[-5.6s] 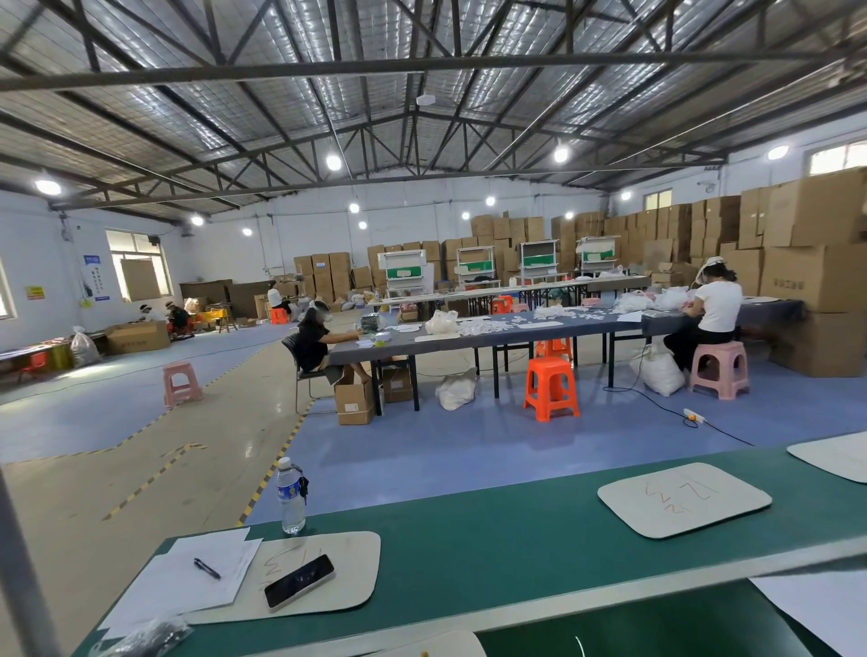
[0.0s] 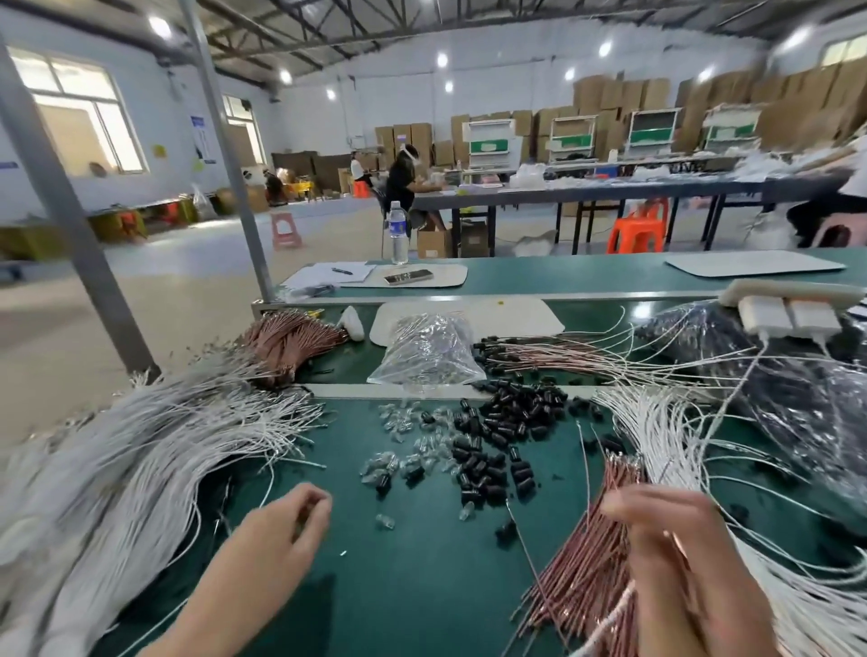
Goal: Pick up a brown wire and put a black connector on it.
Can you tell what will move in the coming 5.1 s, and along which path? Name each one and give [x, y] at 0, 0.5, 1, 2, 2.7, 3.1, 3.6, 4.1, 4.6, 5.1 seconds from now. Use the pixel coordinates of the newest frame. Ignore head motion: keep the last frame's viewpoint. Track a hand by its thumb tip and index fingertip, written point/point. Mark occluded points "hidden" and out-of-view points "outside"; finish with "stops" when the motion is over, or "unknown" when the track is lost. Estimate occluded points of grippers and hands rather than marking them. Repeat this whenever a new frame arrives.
brown wire: hidden hidden hidden [456, 441] [430, 428] [440, 426] [437, 424] [443, 423] [444, 424] [436, 422]
black connector: hidden hidden hidden hidden [527, 473] [544, 415] [537, 417] [531, 426] [533, 423] [534, 418]

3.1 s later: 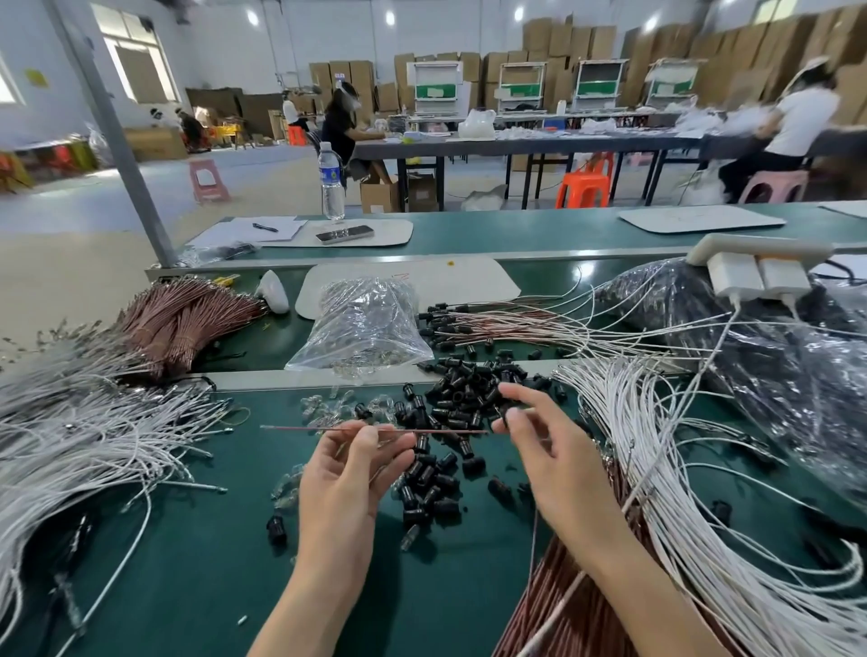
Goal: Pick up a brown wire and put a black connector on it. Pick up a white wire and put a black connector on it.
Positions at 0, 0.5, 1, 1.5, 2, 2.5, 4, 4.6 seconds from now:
brown wire: [374, 429] [370, 428] [377, 429] [379, 429] [368, 428] [452, 430] [526, 400] [787, 392]
black connector: [505, 409] [497, 411] [489, 423] [491, 420] [493, 416] [487, 424] [490, 427] [699, 389]
left hand: [367, 427]/[365, 426] [363, 423]/[360, 423] [371, 427]/[366, 422] [373, 428]/[367, 425] [374, 423]/[375, 427] [414, 440]/[412, 430] [449, 466]/[456, 460] [619, 411]/[591, 425]
right hand: [510, 412]/[496, 393] [505, 414]/[495, 401] [495, 429]/[491, 412] [503, 425]/[495, 412] [504, 423]/[496, 405] [496, 431]/[488, 412] [496, 429]/[482, 408] [720, 393]/[726, 377]

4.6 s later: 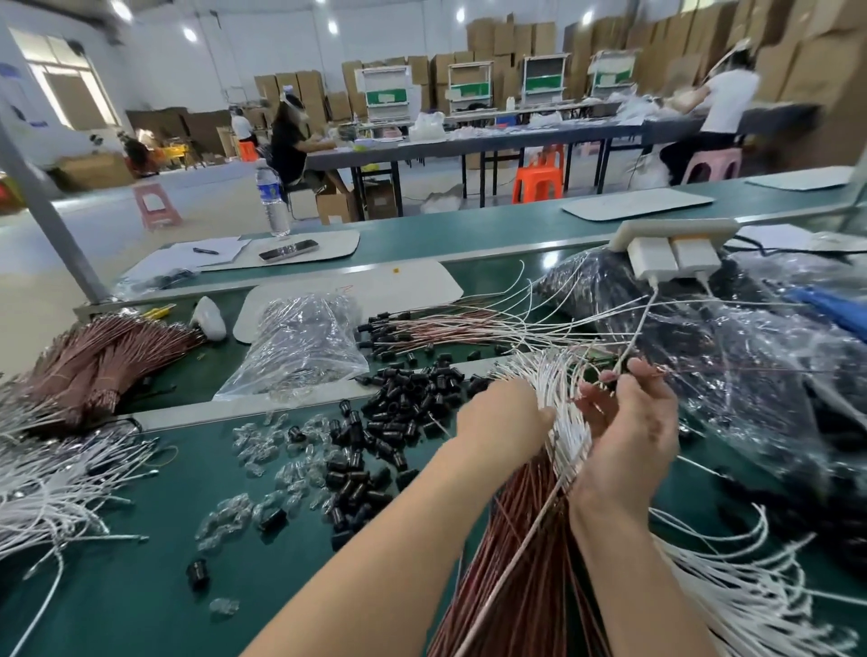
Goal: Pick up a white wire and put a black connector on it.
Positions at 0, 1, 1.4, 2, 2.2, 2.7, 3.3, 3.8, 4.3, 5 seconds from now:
brown wire: [684, 371] [508, 386] [461, 397] [523, 398] [521, 397] [521, 400] [465, 428] [457, 443] [451, 443] [350, 418]
black connector: [608, 377] [461, 413] [432, 439] [486, 405] [485, 407] [486, 408] [419, 443] [401, 460] [383, 457] [284, 435]
white wire: hidden [317, 466] [295, 486] [286, 473] [284, 475] [288, 475] [279, 502] [299, 491] [316, 472] [386, 404]
left hand: [547, 404]/[521, 422] [247, 434]/[265, 430] [398, 457]/[410, 456] [350, 455]/[365, 453] [356, 461]/[377, 462] [355, 458]/[375, 463] [376, 464]/[385, 457] [377, 464]/[390, 458] [367, 461]/[378, 440] [269, 445]/[287, 435]
right hand: [627, 378]/[630, 362] [464, 418]/[453, 397] [441, 436]/[421, 419] [487, 406]/[479, 391] [486, 406]/[477, 395] [486, 407]/[476, 396] [423, 449]/[413, 428] [413, 454]/[398, 444] [418, 439]/[414, 440] [560, 378]/[539, 374]

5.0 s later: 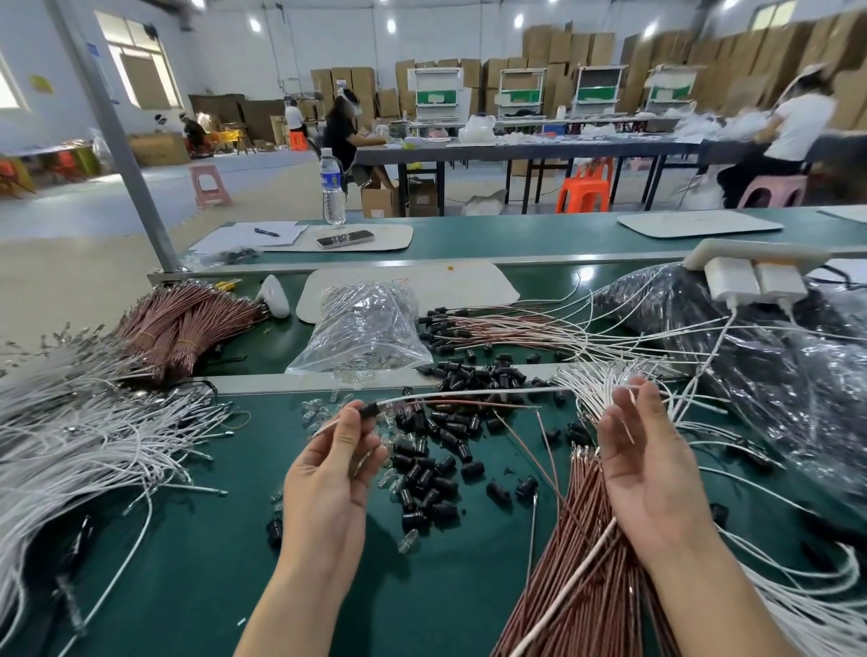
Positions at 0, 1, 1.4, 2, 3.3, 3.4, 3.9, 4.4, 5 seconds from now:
brown wire: [431, 402] [553, 424] [565, 422] [565, 433] [573, 427] [574, 427] [571, 434] [577, 432] [586, 434]
black connector: [368, 410] [493, 443] [497, 441] [491, 448] [508, 443] [508, 443] [511, 438] [529, 431] [535, 430]
white wire: [467, 393] [580, 419] [598, 422] [591, 432] [603, 425] [603, 425] [601, 418] [609, 416] [615, 415]
left hand: [355, 418]/[371, 411] [455, 451]/[463, 439] [453, 448]/[466, 444] [463, 454]/[481, 467] [468, 464]/[480, 474] [468, 464]/[478, 476] [466, 460]/[476, 467] [373, 457]/[365, 435] [403, 437]/[407, 416]
right hand: [647, 387]/[621, 381] [524, 420]/[501, 408] [527, 421]/[507, 408] [485, 452]/[479, 427] [481, 454]/[487, 430] [481, 455]/[487, 431] [481, 453]/[471, 445] [496, 441]/[485, 437] [511, 437]/[492, 436]

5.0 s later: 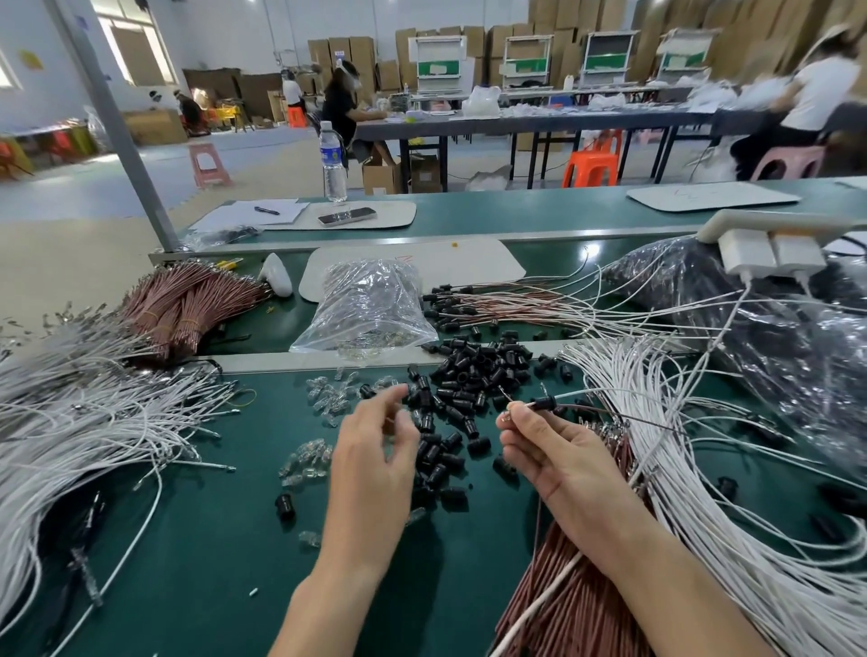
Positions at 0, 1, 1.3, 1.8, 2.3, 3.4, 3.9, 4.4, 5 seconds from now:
brown wire: [596, 409] [585, 412] [583, 412] [586, 414] [584, 417] [578, 420] [571, 418] [568, 420] [554, 430]
black connector: [543, 405] [535, 409] [534, 410] [535, 411] [532, 412] [498, 425] [480, 420] [470, 427] [445, 431]
white wire: [626, 390] [616, 396] [614, 396] [617, 398] [614, 400] [610, 403] [609, 412] [604, 419] [585, 429]
clear plastic insert: [394, 410] [490, 423] [490, 424] [491, 430] [487, 425] [481, 429] [460, 424] hidden hidden
left hand: [409, 414]/[413, 393] [481, 432]/[489, 417] [481, 436]/[487, 419] [483, 441]/[490, 420] [493, 440]/[489, 406] [483, 443]/[491, 418] [467, 434]/[474, 413] [484, 430]/[479, 422] [462, 422]/[464, 451]
right hand: [519, 413]/[499, 411] [507, 415]/[495, 416] [505, 419]/[491, 418] [506, 420]/[490, 420] [503, 416]/[483, 416] [506, 399]/[464, 413] [504, 411]/[490, 400] [505, 419]/[495, 418] [490, 434]/[480, 433]

